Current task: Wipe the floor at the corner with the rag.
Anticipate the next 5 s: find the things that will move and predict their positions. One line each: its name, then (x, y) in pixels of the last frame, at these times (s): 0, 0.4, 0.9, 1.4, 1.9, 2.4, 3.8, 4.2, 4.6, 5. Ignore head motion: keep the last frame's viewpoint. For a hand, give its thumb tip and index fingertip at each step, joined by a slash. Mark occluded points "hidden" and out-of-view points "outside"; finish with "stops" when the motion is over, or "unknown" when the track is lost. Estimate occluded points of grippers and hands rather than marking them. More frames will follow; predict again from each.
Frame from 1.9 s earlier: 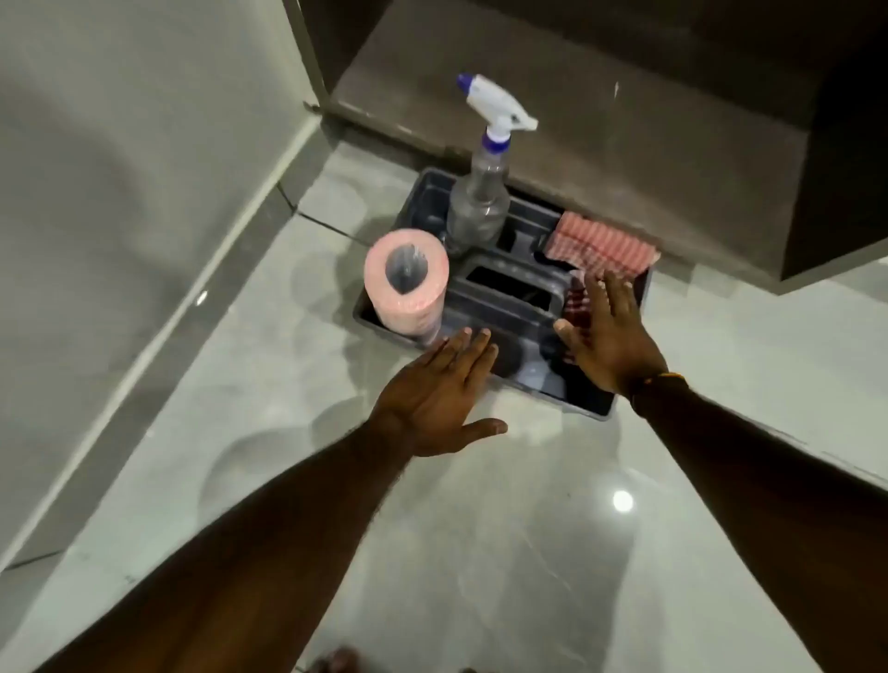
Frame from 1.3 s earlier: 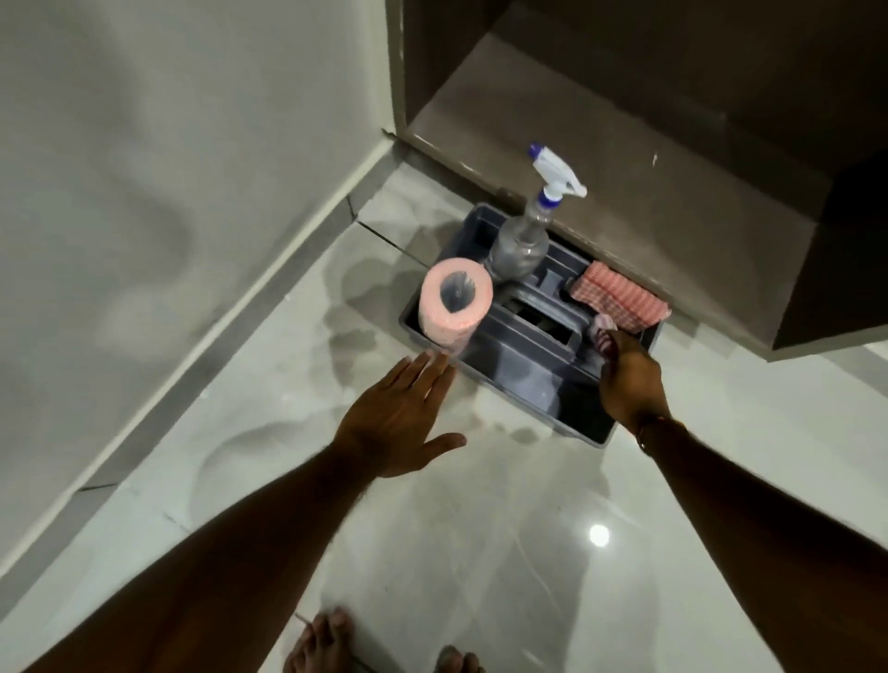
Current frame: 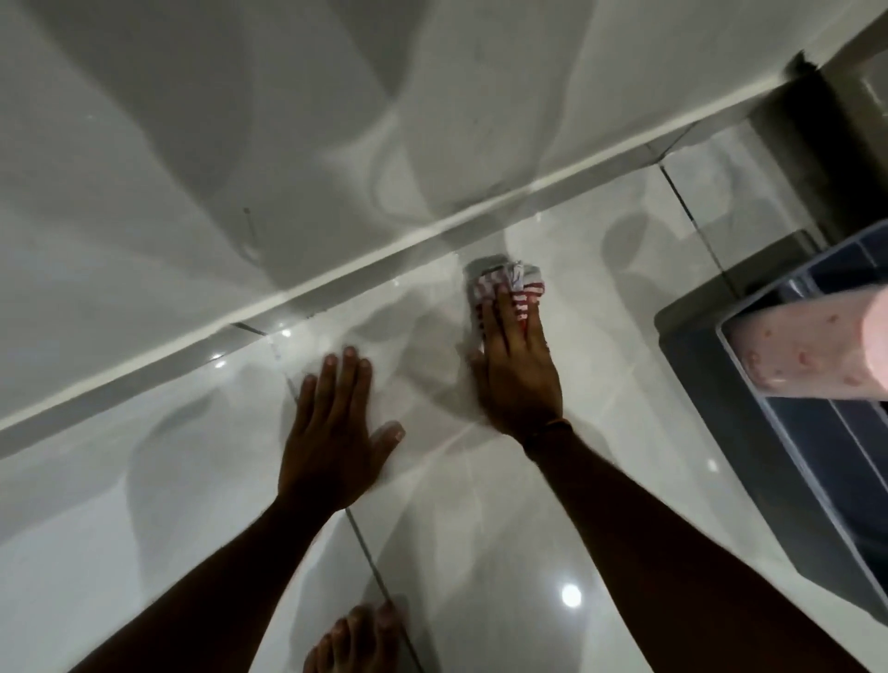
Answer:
red and white checked rag: (511, 289) (673, 175) (555, 222) (386, 296) (373, 300) (616, 197) (337, 315) (376, 298) (555, 220) (680, 170)
left hand: (397, 427)/(360, 364) (400, 420)/(361, 351) (402, 421)/(365, 349) (392, 424)/(348, 361) (378, 433)/(328, 366) (385, 408)/(322, 344) (366, 420)/(305, 359) (364, 418)/(304, 353) stops
right hand: (479, 339)/(493, 293) (632, 208)/(655, 173) (530, 278)/(531, 229) (396, 358)/(362, 312) (396, 357)/(357, 317) (597, 242)/(597, 190) (362, 369)/(319, 330) (396, 352)/(360, 313) (548, 268)/(536, 225) (642, 201)/(655, 164)

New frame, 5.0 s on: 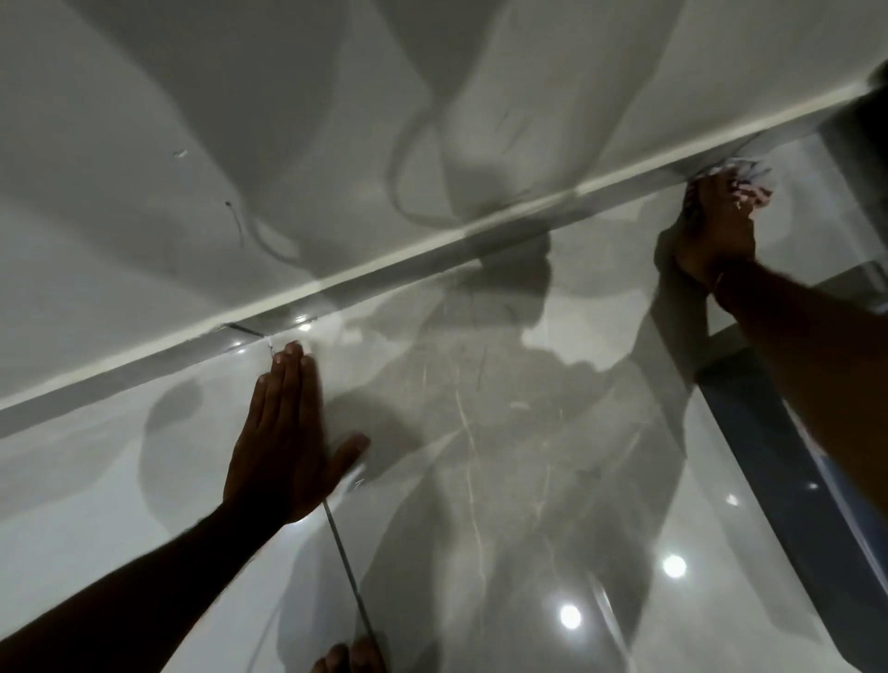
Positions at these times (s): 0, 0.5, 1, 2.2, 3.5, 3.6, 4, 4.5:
red and white checked rag: (735, 186) (516, 260) (338, 326) (725, 191) (371, 308) (425, 290) (636, 217) (710, 190)
left hand: (361, 434)/(302, 358) (362, 431)/(302, 359) (343, 444)/(292, 379) (353, 436)/(290, 357) (346, 457)/(279, 376) (350, 453)/(278, 372) (368, 433)/(283, 358) (369, 426)/(284, 351)
right hand: (688, 218)/(706, 178) (494, 311)/(489, 259) (325, 391)/(312, 337) (668, 230)/(691, 185) (387, 362)/(346, 314) (435, 339)/(401, 298) (608, 265)/(609, 221) (652, 224)/(662, 195)

